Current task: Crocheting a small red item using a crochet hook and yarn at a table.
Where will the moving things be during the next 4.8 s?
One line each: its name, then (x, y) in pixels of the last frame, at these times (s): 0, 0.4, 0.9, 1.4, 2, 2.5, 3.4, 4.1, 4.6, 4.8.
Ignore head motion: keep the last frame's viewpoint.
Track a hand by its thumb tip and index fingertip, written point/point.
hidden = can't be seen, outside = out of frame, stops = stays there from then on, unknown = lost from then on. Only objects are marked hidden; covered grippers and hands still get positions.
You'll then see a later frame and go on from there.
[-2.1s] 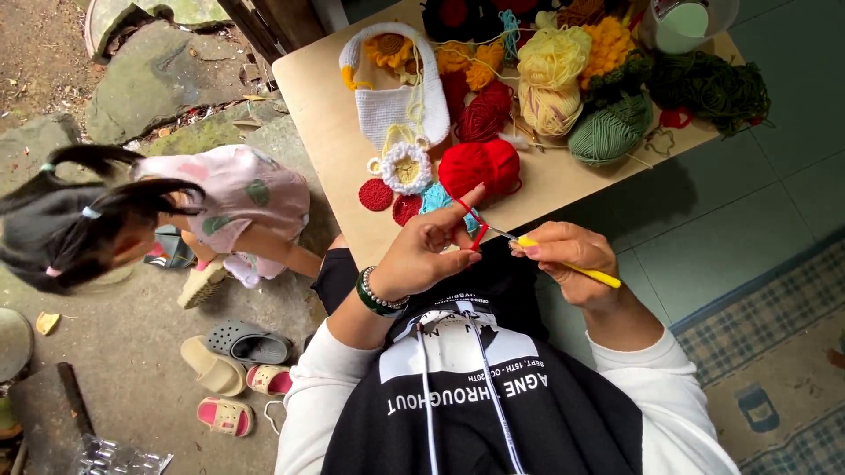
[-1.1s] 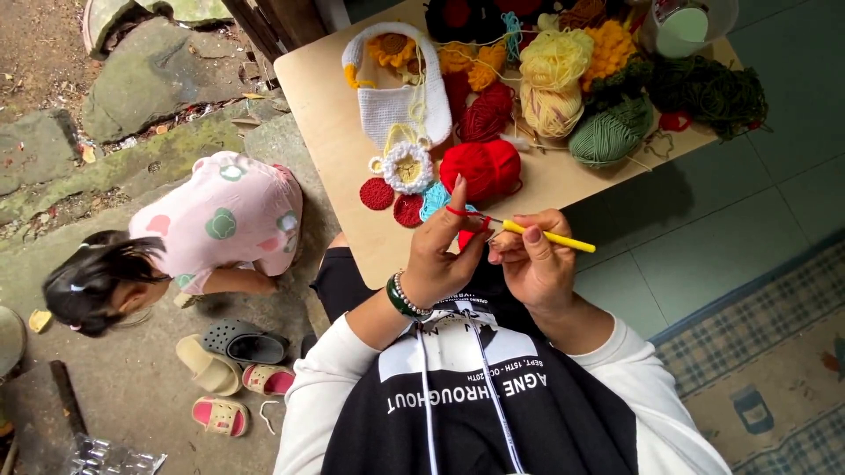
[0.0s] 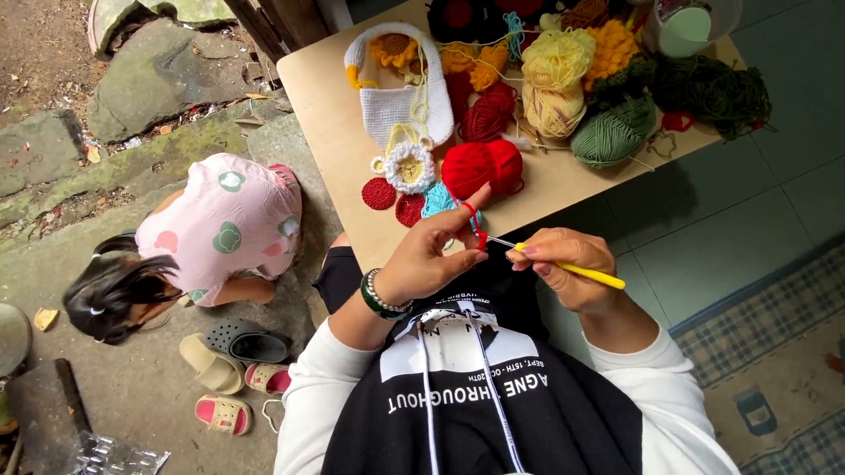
yellow-handled crochet hook: (557, 261) (547, 251) (544, 247) (540, 244) (530, 239) (548, 255) (541, 246) (537, 229) (534, 233) (530, 232)
small red crochet piece: (481, 243) (478, 231) (485, 247) (481, 236) (482, 232) (468, 248) (472, 246) (464, 236) (467, 232) (459, 228)
left hand: (488, 256)/(487, 189) (489, 238)/(465, 177) (489, 240)/(467, 177) (485, 235)/(461, 182) (487, 241)/(447, 168) (471, 266)/(469, 189) (479, 249)/(487, 194) (488, 236)/(464, 161) (488, 226)/(451, 163) (484, 221)/(433, 169)
right hand: (535, 264)/(525, 257) (534, 248)/(523, 236) (534, 245)/(523, 233) (534, 244)/(523, 231) (527, 247)/(524, 233) (529, 262)/(524, 257) (535, 251)/(522, 241) (534, 229)/(525, 222) stops

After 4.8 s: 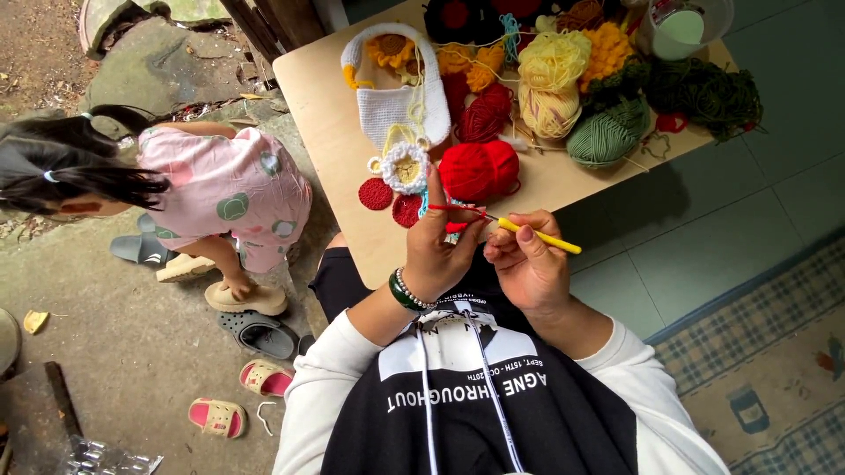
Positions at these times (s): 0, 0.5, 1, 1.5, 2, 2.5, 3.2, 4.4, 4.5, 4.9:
yellow-handled crochet hook: (528, 231) (534, 245) (542, 256) (541, 262) (552, 244) (549, 229) (553, 226) (542, 230) stops
small red crochet piece: (458, 227) (471, 251) (465, 253) (465, 240) (470, 247) (467, 255) (467, 255) (472, 261) (473, 268) (468, 254)
left hand: (483, 220)/(432, 168) (485, 236)/(440, 158) (480, 253)/(459, 168) (470, 246)/(469, 178) (480, 242)/(478, 179) (487, 238)/(482, 181) (484, 236)/(480, 184) (474, 229)/(488, 194) (474, 228)/(490, 195) (471, 229)/(482, 192)
right hand: (527, 228)/(517, 218) (528, 254)/(521, 242) (525, 264)/(517, 258) (525, 267)/(515, 264) (549, 247)/(536, 239) (552, 230)/(540, 226) (557, 227)/(545, 222) (546, 235)/(536, 227) (546, 238)/(537, 229) (549, 238)/(541, 232)

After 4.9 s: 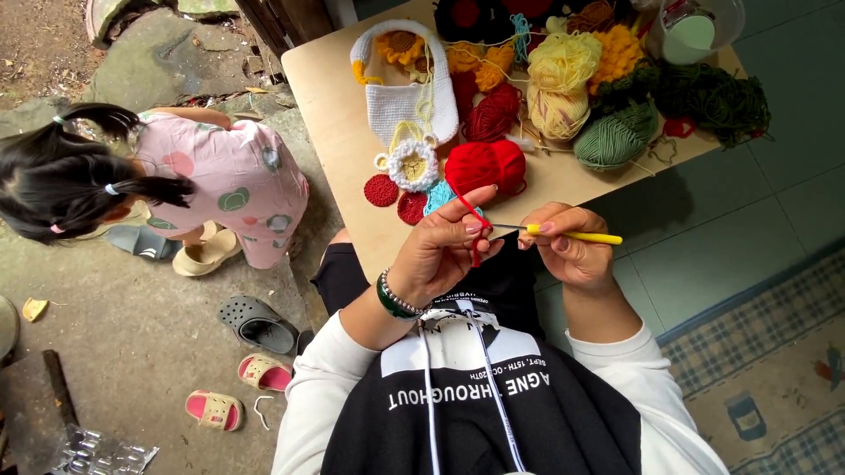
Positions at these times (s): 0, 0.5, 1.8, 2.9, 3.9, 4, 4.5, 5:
yellow-handled crochet hook: (554, 232) (553, 230) (551, 214) (543, 209) (541, 210) (534, 210) (533, 209) (512, 216)
small red crochet piece: (475, 253) (468, 259) (487, 227) (481, 228) (480, 228) (473, 228) (479, 219) (468, 228)
left hand: (479, 229)/(490, 192) (483, 226)/(480, 184) (499, 226)/(503, 164) (502, 215)/(458, 129) (492, 221)/(498, 182) (489, 211)/(493, 177) (487, 203)/(478, 164) (481, 207)/(458, 159)
right hand: (556, 240)/(549, 234) (552, 238)/(543, 232) (553, 210)/(539, 202) (546, 206)/(533, 197) (547, 206)/(531, 197) (540, 207)/(525, 200) (536, 205)/(523, 197) (520, 221)/(510, 205)

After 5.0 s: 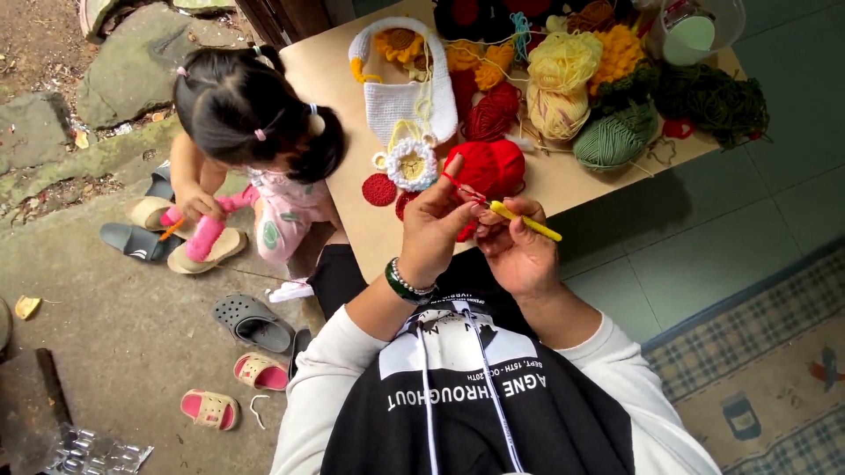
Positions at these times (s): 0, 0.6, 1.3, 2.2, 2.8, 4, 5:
yellow-handled crochet hook: (512, 216) (555, 242) (533, 214) (558, 244) (519, 230) (552, 252) (542, 222)
small red crochet piece: (467, 228) (452, 250) (472, 218) (454, 258) (479, 241) (442, 262) (473, 237)
left hand: (481, 207)/(458, 158) (480, 236)/(484, 181) (487, 215)/(482, 174) (482, 245)/(484, 189) (491, 236)/(491, 193) (471, 255)/(482, 183) (491, 222)/(479, 160)
right hand: (519, 221)/(510, 205) (545, 249)/(533, 242) (537, 214)/(523, 205) (543, 253)/(535, 245) (528, 231)/(513, 224) (541, 259)/(530, 253) (546, 222)/(530, 212)

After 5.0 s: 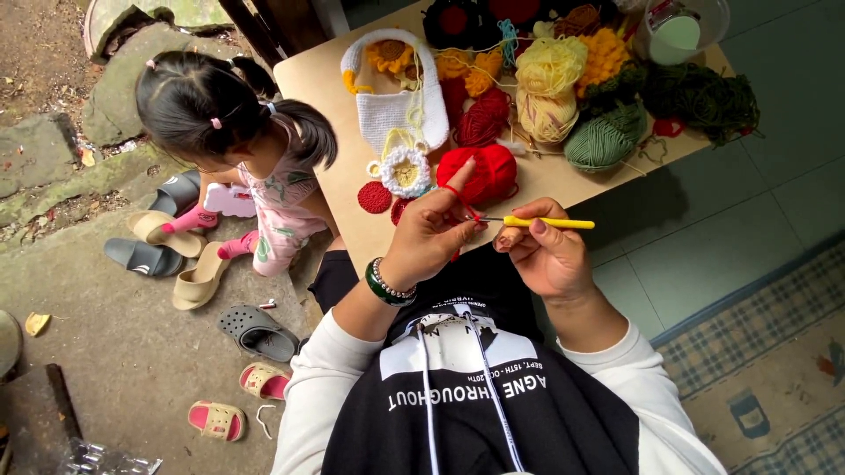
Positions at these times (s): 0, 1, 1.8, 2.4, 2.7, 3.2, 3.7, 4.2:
yellow-handled crochet hook: (533, 223) (546, 238) (553, 235) (556, 224) (554, 213) (543, 219) (519, 226) (516, 239)
small red crochet piece: (465, 240) (461, 250) (458, 255) (474, 240) (479, 231) (476, 236) (475, 223) (452, 245)
left hand: (482, 225)/(468, 163) (486, 237)/(473, 170) (482, 238)/(480, 176) (488, 229)/(471, 160) (490, 236)/(474, 164) (486, 240)/(477, 173) (476, 218)/(453, 162) (465, 219)/(427, 155)
right hand: (538, 223)/(522, 213) (536, 247)/(525, 237) (544, 240)/(533, 233) (549, 220)/(535, 215) (553, 207)/(535, 212) (533, 218)/(528, 215) (529, 223)/(508, 213) (524, 250)/(507, 231)

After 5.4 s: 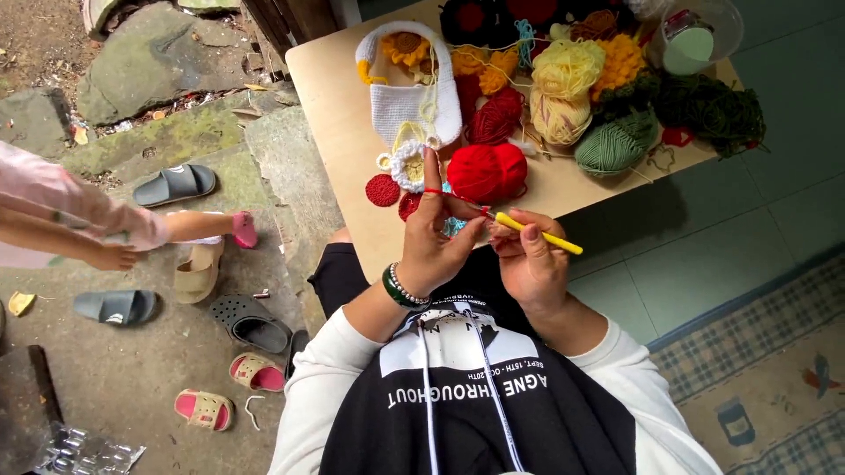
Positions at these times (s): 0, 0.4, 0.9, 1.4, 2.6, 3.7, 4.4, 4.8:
yellow-handled crochet hook: (531, 231) (514, 224) (522, 225) (522, 227) (525, 231) (550, 244) (524, 222) (545, 238)
small red crochet piece: (483, 216) (476, 222) (479, 219) (482, 220) (478, 247) (469, 232) (464, 231) (451, 254)
left hand: (487, 220)/(430, 154) (477, 210)/(433, 154) (484, 211)/(439, 143) (487, 223)/(434, 146) (490, 228)/(459, 148) (479, 242)/(460, 147) (485, 219)/(413, 163) (479, 243)/(442, 144)
right hand: (533, 229)/(516, 214) (521, 222)/(505, 205) (526, 222)/(509, 206) (528, 232)/(515, 209) (531, 233)/(514, 221) (549, 255)/(535, 249) (532, 226)/(517, 209) (541, 250)/(529, 238)

